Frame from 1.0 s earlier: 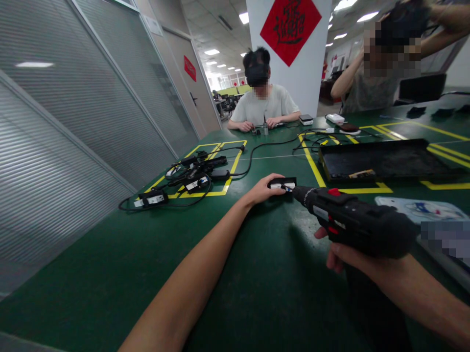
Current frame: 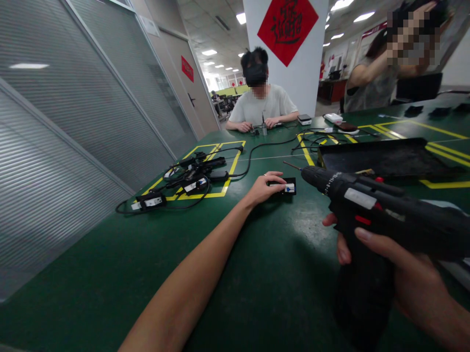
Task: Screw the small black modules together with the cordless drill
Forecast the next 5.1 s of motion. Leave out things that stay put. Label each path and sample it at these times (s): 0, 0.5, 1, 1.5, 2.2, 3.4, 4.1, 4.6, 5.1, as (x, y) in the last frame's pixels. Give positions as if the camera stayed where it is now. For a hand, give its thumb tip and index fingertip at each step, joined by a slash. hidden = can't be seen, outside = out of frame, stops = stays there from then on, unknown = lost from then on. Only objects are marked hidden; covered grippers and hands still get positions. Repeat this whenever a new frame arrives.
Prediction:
black and red cordless drill: (382, 223) (379, 225) (372, 225) (366, 230) (365, 230) (365, 229) (358, 225) (359, 229) (354, 228)
right hand: (357, 226)/(335, 218) (354, 230)/(335, 215) (348, 233)/(331, 230) (339, 242)/(330, 245) (339, 240)/(328, 236) (338, 239)/(330, 223) (320, 233)/(323, 246) (323, 237)/(320, 211) (320, 241)/(316, 219)

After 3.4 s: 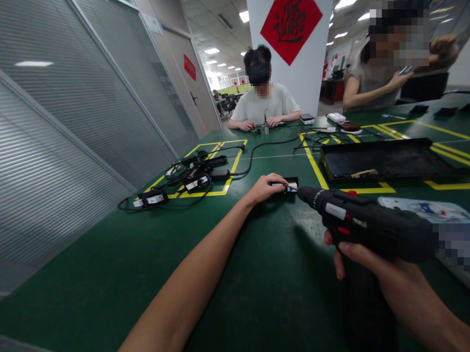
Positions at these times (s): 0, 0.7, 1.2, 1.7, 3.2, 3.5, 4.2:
black and red cordless drill: (369, 229) (361, 225) (362, 229) (357, 228) hidden (360, 226) (357, 224)
right hand: (340, 239)/(332, 222) (322, 233)/(325, 245) (325, 237)/(322, 211) (322, 241)/(318, 218) unknown

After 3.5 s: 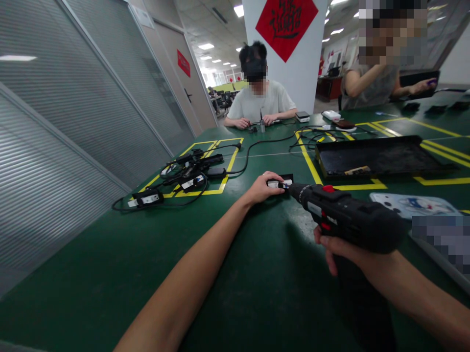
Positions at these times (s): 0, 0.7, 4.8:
right hand: (317, 236)/(311, 218) (312, 234)/(314, 236) (322, 243)/(318, 233)

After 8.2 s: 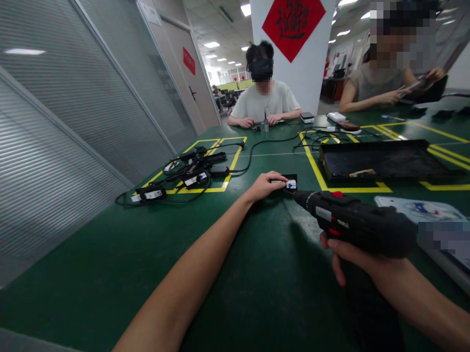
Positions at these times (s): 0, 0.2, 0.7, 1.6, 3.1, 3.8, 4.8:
black and red cordless drill: (359, 227) (360, 227) (357, 228) (351, 228) stops
right hand: (324, 239)/(320, 223) (324, 242)/(321, 232) unknown

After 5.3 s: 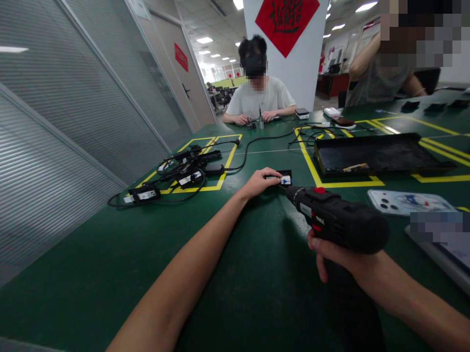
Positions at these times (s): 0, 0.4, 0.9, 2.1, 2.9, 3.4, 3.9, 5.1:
right hand: (313, 240)/(304, 234) (312, 240)/(306, 240) (312, 241)/(305, 239) (309, 239)/(302, 232) (310, 241)/(306, 247) (311, 241)/(305, 242) stops

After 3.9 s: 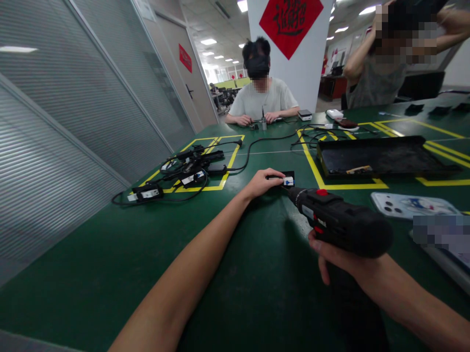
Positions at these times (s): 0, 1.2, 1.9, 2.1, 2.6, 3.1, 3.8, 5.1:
right hand: (314, 241)/(310, 244) (312, 240)/(311, 243) (310, 240)/(312, 240) (310, 240)/(308, 223) (310, 240)/(309, 225) (312, 241)/(310, 231) (312, 239)/(313, 229) (311, 239)/(314, 235)

